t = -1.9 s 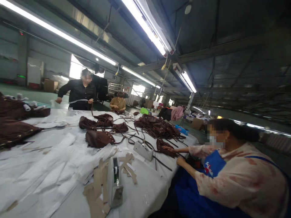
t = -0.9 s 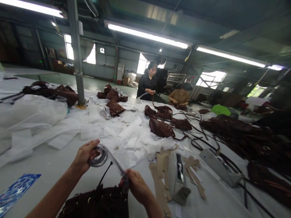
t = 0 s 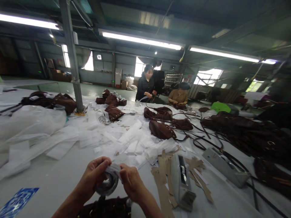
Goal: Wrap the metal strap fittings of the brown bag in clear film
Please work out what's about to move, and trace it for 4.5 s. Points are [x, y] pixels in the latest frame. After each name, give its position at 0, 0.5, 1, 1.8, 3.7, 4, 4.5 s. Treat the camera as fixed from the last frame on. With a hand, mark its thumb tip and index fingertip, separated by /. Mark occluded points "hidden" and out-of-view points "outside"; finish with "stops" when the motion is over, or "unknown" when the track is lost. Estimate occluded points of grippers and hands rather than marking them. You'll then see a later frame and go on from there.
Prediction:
film-wrapped coiled bag strap: [107, 180] [108, 186] [95, 187] [103, 159] [110, 212] [103, 203] [96, 203]
left hand: [110, 160]/[110, 164] [102, 157]/[107, 160] [93, 160]/[97, 163] [101, 140]/[98, 138] unknown
right hand: [124, 168]/[117, 175] [126, 179]/[122, 187] [130, 177]/[128, 184] [122, 157]/[114, 156] outside/[114, 205] [135, 195]/[136, 184] outside/[100, 196]

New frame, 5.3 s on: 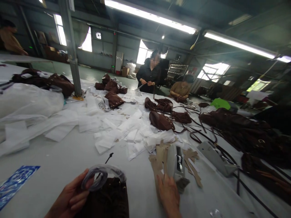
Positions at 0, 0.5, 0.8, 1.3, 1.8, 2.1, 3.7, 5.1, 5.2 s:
film-wrapped coiled bag strap: [95, 179] [94, 167] [97, 157] [101, 163] [108, 169] [110, 173] [112, 182] [108, 182] [108, 182]
brown and white paper strip: [155, 170] [153, 168] [153, 163] [132, 169] [110, 177] [106, 164] [105, 169] [110, 171] [110, 170]
left hand: [89, 171]/[87, 181] [89, 160]/[88, 170] [94, 148]/[93, 159] [97, 153]/[98, 163] [106, 166]/[107, 173] [104, 172]/[100, 156] unknown
right hand: [159, 174]/[159, 175] [160, 176]/[158, 178] [159, 171]/[155, 170] [135, 173]/[134, 172] [111, 173]/[110, 176] [109, 175]/[107, 173] [114, 189]/[111, 192] [113, 180]/[108, 173] [113, 180]/[109, 173]

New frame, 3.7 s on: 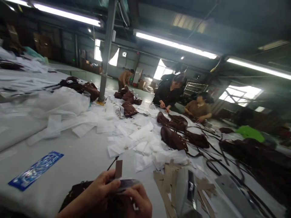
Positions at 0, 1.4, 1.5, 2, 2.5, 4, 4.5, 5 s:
film-wrapped coiled bag strap: [124, 185] [118, 186] [118, 186] [119, 186] [119, 188] [116, 192] [115, 195] [115, 183]
brown and white paper strip: [119, 171] [121, 175] [121, 175] [122, 176] [121, 171] [117, 188] [116, 185] [115, 176]
right hand: [124, 193]/[122, 195] [122, 186]/[120, 177] [122, 186]/[120, 177] [123, 190]/[117, 175] [118, 190]/[115, 184] [124, 187]/[113, 184] [119, 185]/[113, 182] [124, 181]/[126, 174]

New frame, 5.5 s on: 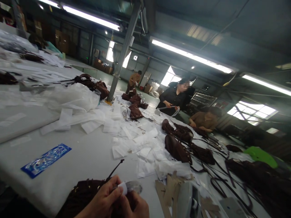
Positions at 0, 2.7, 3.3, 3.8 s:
film-wrapped coiled bag strap: [125, 190] [125, 199] [125, 194] [126, 198]
brown and white paper strip: [123, 188] [127, 198] [128, 202] [129, 196]
left hand: [124, 186]/[121, 191] [130, 199]/[125, 200] [127, 209]/[133, 197] [128, 191]/[129, 191]
right hand: [121, 193]/[121, 202] [130, 207]/[126, 217] [129, 199]/[124, 215] [129, 201]/[126, 199]

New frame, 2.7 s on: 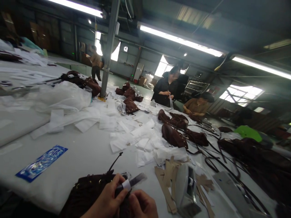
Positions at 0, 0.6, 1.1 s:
left hand: [130, 186]/[126, 188] [127, 195]/[132, 183] [127, 180]/[129, 179]
right hand: [129, 193]/[127, 202] [129, 186]/[126, 200] [129, 187]/[127, 187]

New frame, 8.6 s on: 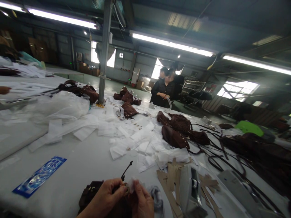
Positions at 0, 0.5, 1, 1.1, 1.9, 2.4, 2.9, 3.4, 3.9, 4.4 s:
brown leather drawstring bag: [111, 208] [115, 201] [113, 195] [112, 194] [92, 182] [95, 182] [95, 184] [95, 188] [98, 187] [97, 188]
small clear film sleeve: [135, 185] [127, 178] [125, 167] [125, 161] [113, 149] [117, 148] [115, 147] [106, 157] [113, 156] [112, 157]
left hand: [128, 184]/[123, 195] [121, 180]/[124, 172] [120, 168]/[117, 171] [120, 163]/[117, 166] [105, 159]/[103, 142] [104, 160]/[105, 166] [102, 163]/[101, 170] [100, 165]/[101, 171] [101, 168]/[101, 176] [98, 168]/[102, 167]
right hand: [135, 180]/[132, 182] [132, 174]/[126, 175] [123, 168]/[119, 170] [122, 163]/[119, 163] [107, 154]/[107, 156] [108, 154]/[110, 159] [106, 158]/[106, 160] [96, 167]/[98, 167] [111, 154]/[108, 158] [108, 158]/[107, 166]

